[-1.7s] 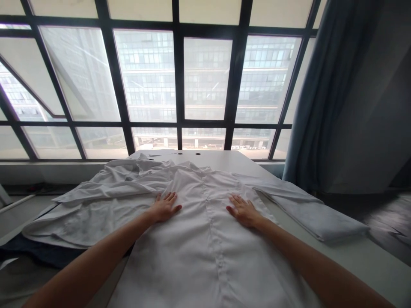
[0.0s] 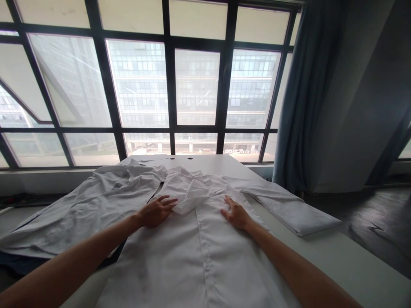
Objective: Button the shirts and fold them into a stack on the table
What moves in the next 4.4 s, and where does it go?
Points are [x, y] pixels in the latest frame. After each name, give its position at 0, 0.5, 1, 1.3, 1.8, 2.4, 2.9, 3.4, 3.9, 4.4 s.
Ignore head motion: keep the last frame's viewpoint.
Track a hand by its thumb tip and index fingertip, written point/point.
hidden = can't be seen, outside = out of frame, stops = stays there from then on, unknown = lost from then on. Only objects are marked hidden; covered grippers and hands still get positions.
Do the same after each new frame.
white button-up shirt: [196, 233] [197, 233] [200, 237] [200, 239] [201, 239] [200, 237] [197, 237] [194, 225] [191, 224] [196, 235]
left hand: [170, 211]/[176, 214] [191, 212]/[191, 197] [198, 222]/[204, 224] [190, 233]/[198, 218] [173, 212]/[174, 208] [154, 198]/[158, 197] [151, 198]/[151, 195] [175, 179]/[176, 178] [173, 180]/[174, 174] [165, 199]/[165, 193]
right hand: [223, 210]/[224, 195] [222, 210]/[221, 202] [238, 191]/[231, 190] [222, 216]/[217, 208] [247, 208]/[246, 218] [229, 241]/[232, 235] [234, 245]/[234, 240] [229, 237]/[235, 242] [239, 238]/[237, 234] [238, 242]/[226, 236]

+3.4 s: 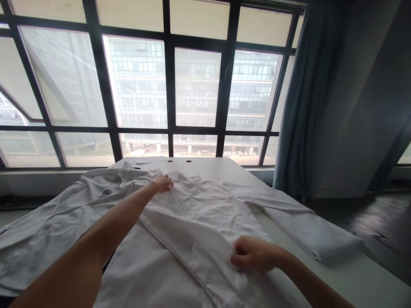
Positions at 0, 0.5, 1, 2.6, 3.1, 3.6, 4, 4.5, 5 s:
white button-up shirt: [191, 244] [188, 242] [194, 258] [195, 262] [195, 260] [190, 252] [179, 282] [179, 289] [181, 294]
left hand: [172, 186]/[173, 184] [170, 187]/[171, 180] [160, 210]/[159, 201] [158, 214]/[156, 205] [157, 217]/[156, 207] [158, 216]/[156, 207] [149, 217]/[152, 208] [139, 259]/[148, 252] outside
right hand: [234, 264]/[243, 269] [247, 265]/[244, 258] [249, 280]/[232, 265] [210, 298]/[198, 252] unknown

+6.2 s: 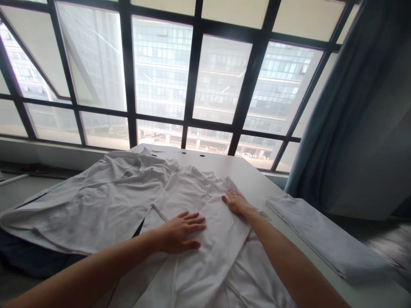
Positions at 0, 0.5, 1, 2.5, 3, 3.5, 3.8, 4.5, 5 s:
white button-up shirt: [202, 240] [201, 231] [200, 227] [206, 246] [209, 258] [211, 257] [215, 262] [230, 272] [218, 266]
left hand: [200, 246]/[207, 227] [201, 245]/[208, 225] [201, 240]/[207, 224] [194, 220]/[196, 207] [162, 216]/[157, 205] [144, 244]/[136, 243] [154, 254]/[142, 264] [213, 269]/[204, 285] [198, 274]/[201, 247]
right hand: [222, 196]/[225, 191] [225, 183]/[227, 179] [226, 179]/[228, 180] [230, 231]/[225, 216] [250, 246]/[246, 226] unknown

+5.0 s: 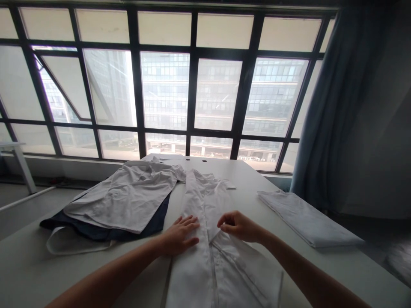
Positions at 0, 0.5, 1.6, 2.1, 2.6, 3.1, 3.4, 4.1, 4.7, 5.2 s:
white button-up shirt: [212, 235] [208, 239] [210, 220] [210, 221] [215, 216] [212, 223] [214, 222] [212, 235] [213, 233] [210, 221]
left hand: [199, 242]/[201, 226] [201, 252]/[203, 229] [199, 196]/[196, 187] [210, 180]/[204, 186] unknown
right hand: [221, 229]/[219, 231] [220, 277]/[205, 245] [210, 262]/[198, 244] [209, 260]/[198, 242] [208, 255]/[199, 244] [209, 257]/[201, 241] [209, 255]/[201, 241] [247, 224]/[233, 212] [240, 238]/[235, 236] unknown

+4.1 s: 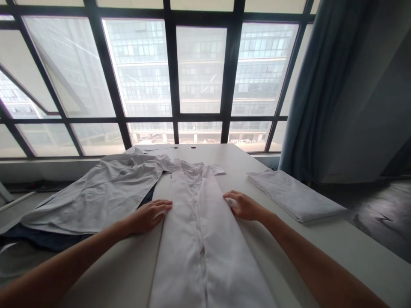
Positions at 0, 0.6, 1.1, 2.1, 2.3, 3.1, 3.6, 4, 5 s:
white button-up shirt: [199, 224] [196, 225] [193, 212] [195, 219] [194, 218] [198, 220] [191, 208] [190, 206] [187, 210]
left hand: [162, 214]/[174, 208] [169, 227]/[174, 230] [169, 214]/[170, 214] [169, 215]/[166, 211] [164, 228]/[155, 206] [193, 264]/[195, 228] [174, 219]/[177, 204] [187, 232]/[191, 212] [188, 247]/[197, 228]
right hand: [234, 208]/[221, 198] [225, 227]/[221, 224] unknown

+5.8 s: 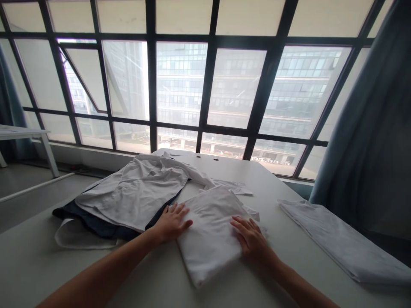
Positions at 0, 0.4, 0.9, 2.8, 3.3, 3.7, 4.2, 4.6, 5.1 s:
white button-up shirt: [213, 229] [217, 232] [217, 233] [310, 210] [327, 225] [340, 237] [357, 247] [333, 235] [322, 230]
left hand: [192, 221]/[189, 210] [195, 230]/[190, 213] [192, 225]/[190, 212] [214, 272]/[218, 272] [213, 271]/[218, 271] [213, 270]/[218, 269] [215, 266]/[219, 267] [214, 265]/[219, 266] [205, 244]/[206, 244]
right hand: [237, 234]/[228, 224] [200, 215]/[199, 203] [218, 197]/[221, 191] [321, 178]/[322, 180] unknown

